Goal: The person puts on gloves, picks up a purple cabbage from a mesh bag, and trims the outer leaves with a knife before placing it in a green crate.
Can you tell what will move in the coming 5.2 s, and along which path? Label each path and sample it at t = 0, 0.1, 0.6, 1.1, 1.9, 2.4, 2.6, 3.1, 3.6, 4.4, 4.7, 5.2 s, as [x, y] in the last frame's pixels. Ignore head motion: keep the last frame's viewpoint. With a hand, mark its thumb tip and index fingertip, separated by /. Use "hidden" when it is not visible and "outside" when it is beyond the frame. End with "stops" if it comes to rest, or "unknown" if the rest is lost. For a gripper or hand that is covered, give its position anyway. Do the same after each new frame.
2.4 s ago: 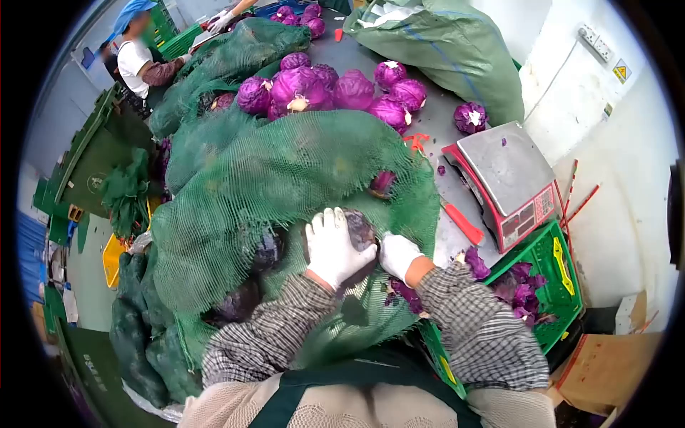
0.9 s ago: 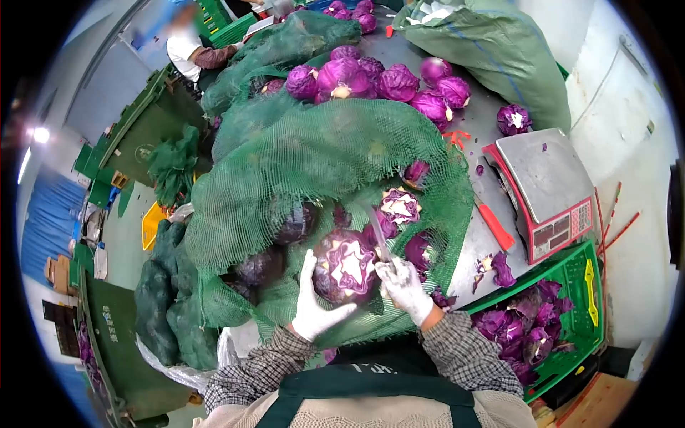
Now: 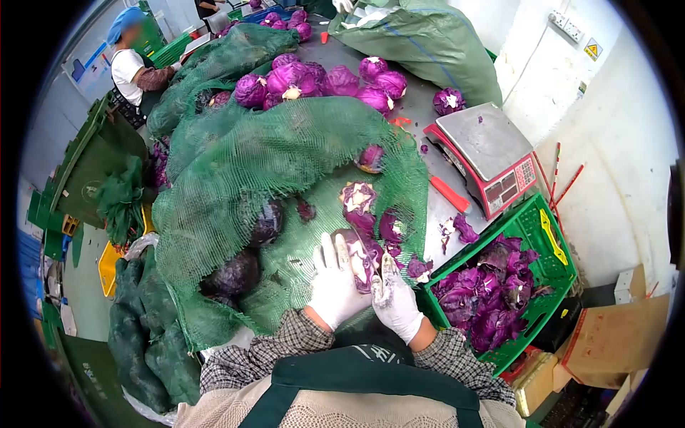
purple cabbage: [349, 262] [352, 260] [334, 271] [337, 274] [362, 263] [342, 273] [340, 271] [356, 263] [359, 266] [364, 275] [362, 275] [363, 263]
curved trimming knife: [369, 255] [372, 252] [389, 242] [450, 246] [376, 235] [398, 227] [459, 220] [414, 230] [359, 240] [370, 210] [395, 172] hidden
purple cabbage leaf: hidden hidden hidden hidden hidden [382, 248] [445, 234] [452, 239] [452, 239] hidden hidden hidden
purple cabbage leaf: hidden hidden hidden hidden hidden hidden hidden hidden hidden [367, 232] [397, 200] [407, 190]
left hand: [376, 287]/[338, 236] [380, 281]/[347, 233] [348, 301]/[300, 249] [350, 306]/[300, 256] [392, 278]/[359, 229] [352, 311]/[312, 256] [349, 311]/[309, 256] [373, 293]/[334, 244] [381, 289]/[342, 237] [368, 310]/[338, 263] [368, 313]/[333, 263] [375, 296]/[341, 239]
right hand: [377, 279]/[386, 256] [380, 274]/[386, 251] [380, 270]/[382, 258] [435, 268]/[445, 258] [388, 254]/[394, 237] [392, 252]/[394, 249] [452, 241]/[460, 226] [382, 274]/[387, 244] [382, 258]/[379, 221] [373, 223]/[376, 208] [400, 193]/[409, 175] [384, 276]/[393, 249]

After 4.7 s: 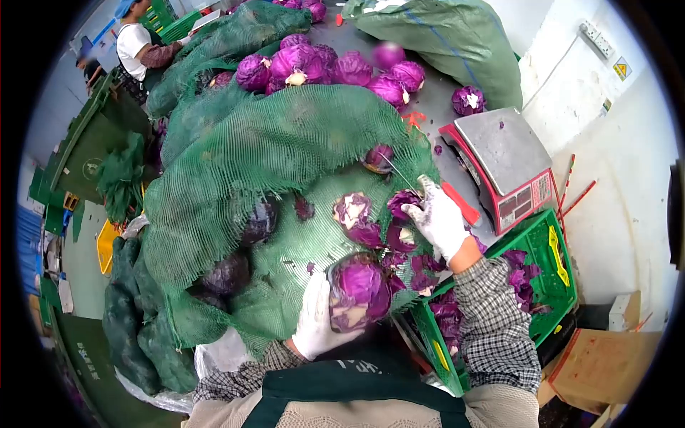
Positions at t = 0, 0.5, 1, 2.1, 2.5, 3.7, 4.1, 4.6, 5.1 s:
purple cabbage: [358, 292] [359, 281] [365, 284] [341, 288] [350, 279] [358, 262] [352, 281] [333, 289] [330, 288]
curved trimming knife: [405, 179] hidden hidden [409, 197] [379, 265] [380, 247] [412, 235] [409, 224] [371, 261]
purple cabbage leaf: [404, 205] [416, 195] stops
left hand: [360, 329]/[326, 279] [369, 315]/[337, 254] [374, 317]/[355, 259] [346, 328]/[308, 277] [349, 329]/[318, 265] [379, 300]/[364, 243] [361, 321]/[354, 279] [328, 327]/[309, 285] [323, 326]/[307, 281]
right hand: [408, 204]/[419, 183] [380, 295]/[394, 267] [407, 244]/[414, 228] [407, 229]/[422, 203] [375, 293]/[384, 270] [387, 280]/[386, 272] [412, 257]/[408, 250] [395, 246]/[402, 238] [362, 298]/[374, 284]

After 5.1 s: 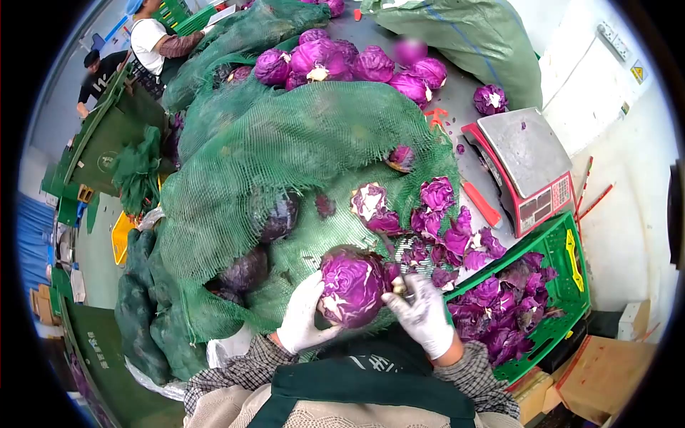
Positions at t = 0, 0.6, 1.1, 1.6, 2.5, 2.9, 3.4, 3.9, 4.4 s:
purple cabbage: [351, 287] [363, 282] [371, 281] [372, 272] [365, 295] [364, 290] [353, 289] [361, 272] [386, 282]
curved trimming knife: [393, 260] [405, 284] [409, 274] [412, 265] [440, 246] [408, 274] [438, 242] [554, 265] [420, 268]
purple cabbage leaf: hidden hidden hidden hidden hidden hidden [413, 266] [512, 284] hidden
left hand: [342, 324]/[328, 279] [372, 329]/[340, 273] [375, 320]/[375, 261] [391, 312]/[384, 255] [383, 332]/[371, 293] [381, 325]/[370, 287] [363, 323]/[330, 277] [373, 301]/[334, 241] [406, 317]/[398, 260]
right hand: [383, 297]/[396, 284] [386, 307]/[405, 284] [398, 303]/[410, 282] [404, 285]/[409, 276] [444, 272]/[447, 263] [389, 301]/[426, 268] [423, 262]/[434, 256] [536, 284]/[546, 279] [414, 308]/[426, 287]

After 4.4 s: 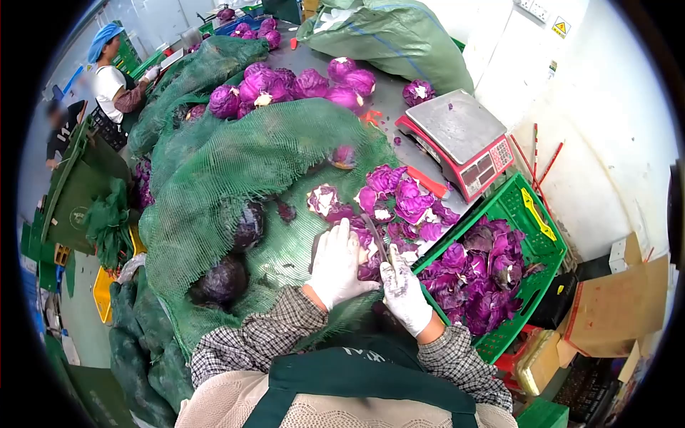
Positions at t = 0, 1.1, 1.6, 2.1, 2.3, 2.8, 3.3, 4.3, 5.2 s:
purple cabbage: [348, 255] [324, 260] [345, 255] [349, 249] [343, 246] [346, 259] [328, 273] [317, 284] [332, 247]
curved trimming knife: [377, 240] [415, 241] [398, 236] [384, 245] [366, 229] [383, 219] [480, 221] [369, 215] hidden
large purple cabbage leaf: hidden [386, 247] [518, 245] hidden hidden hidden hidden hidden hidden
purple cabbage leaf: hidden hidden hidden hidden hidden [369, 230] [471, 236] hidden hidden
large purple cabbage leaf: hidden hidden hidden hidden hidden hidden hidden [354, 246] [514, 245]
left hand: [376, 284]/[353, 232] [324, 289]/[299, 243] [356, 290]/[332, 232] [376, 276]/[347, 229] [377, 267]/[347, 223] [364, 281]/[341, 235] [329, 306]/[309, 259] [332, 312]/[297, 276] [341, 239]/[321, 223]
right hand: [382, 277]/[387, 255] [403, 255]/[406, 254] [405, 254]/[401, 246] [378, 265]/[383, 248] [376, 258]/[377, 249] [387, 233]/[386, 224] [474, 236]/[487, 226] [365, 231]/[373, 225] [463, 234]/[472, 219]

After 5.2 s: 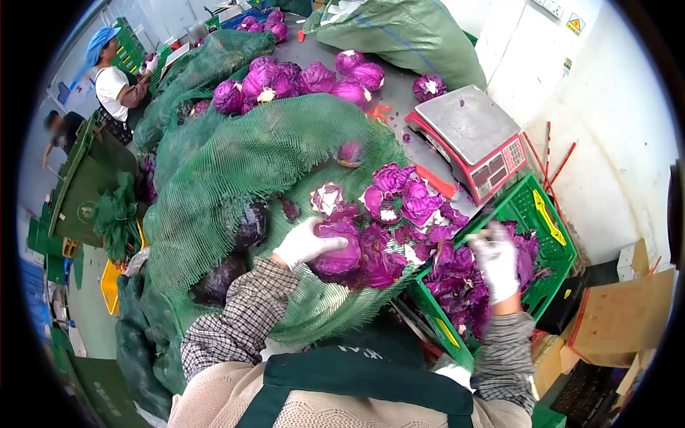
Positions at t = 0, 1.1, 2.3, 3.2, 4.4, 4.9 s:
purple cabbage: [334, 249] [333, 227] [359, 231] [350, 251] [336, 253] [341, 257]
curved trimming knife: hidden [384, 205] [371, 227] [405, 197] [361, 237] [363, 236]
large purple cabbage leaf: [522, 255] [535, 266] stops
left hand: [343, 243]/[325, 224] [340, 195]/[336, 212] [376, 257]/[349, 217] [354, 277]/[330, 238] [347, 274]/[317, 242] [349, 279]/[317, 247]
right hand: [470, 241]/[480, 224] [377, 236]/[379, 228] [380, 250]/[396, 220] [405, 220]/[406, 211] [350, 265]/[365, 263] [365, 264]/[374, 265]

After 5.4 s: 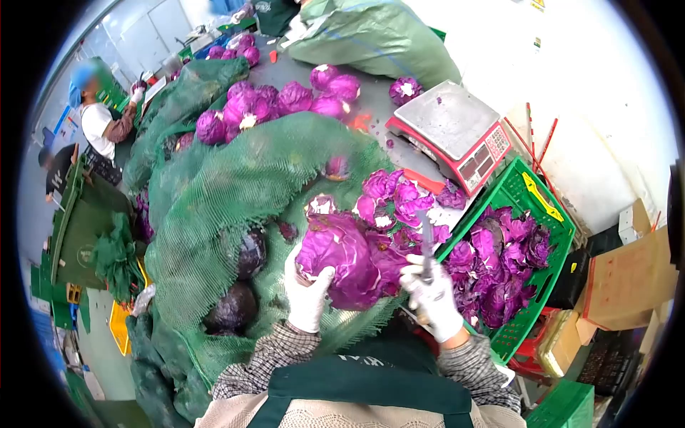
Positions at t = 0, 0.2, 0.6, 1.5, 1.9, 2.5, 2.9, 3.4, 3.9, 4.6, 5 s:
purple cabbage: [332, 251] [376, 239] [466, 231] [487, 224] [490, 233] [491, 246] [484, 221] [466, 226] [434, 246] [320, 251] [296, 300]
curved trimming knife: [426, 246] [423, 233] [503, 228] [537, 244] [515, 224] [533, 243] [513, 222] [521, 224] [486, 199] [459, 208] [353, 211]
left hand: [333, 268]/[303, 242] [382, 265]/[343, 224] [473, 260]/[452, 208] [482, 228]/[475, 196] [485, 251]/[480, 208] [479, 260]/[484, 215] [464, 251]/[485, 214] [453, 256]/[460, 211] [419, 240]/[420, 211] [292, 259]/[332, 244] [272, 282]/[291, 272]
right hand: [404, 278]/[411, 259] [393, 274]/[416, 239] [476, 258]/[481, 238] [522, 262]/[531, 249] [506, 243]/[518, 217] [522, 255]/[528, 254] [493, 251]/[510, 231] [504, 250]/[510, 235] [473, 237]/[477, 222] [451, 245]/[455, 228] [350, 262]/[342, 233]

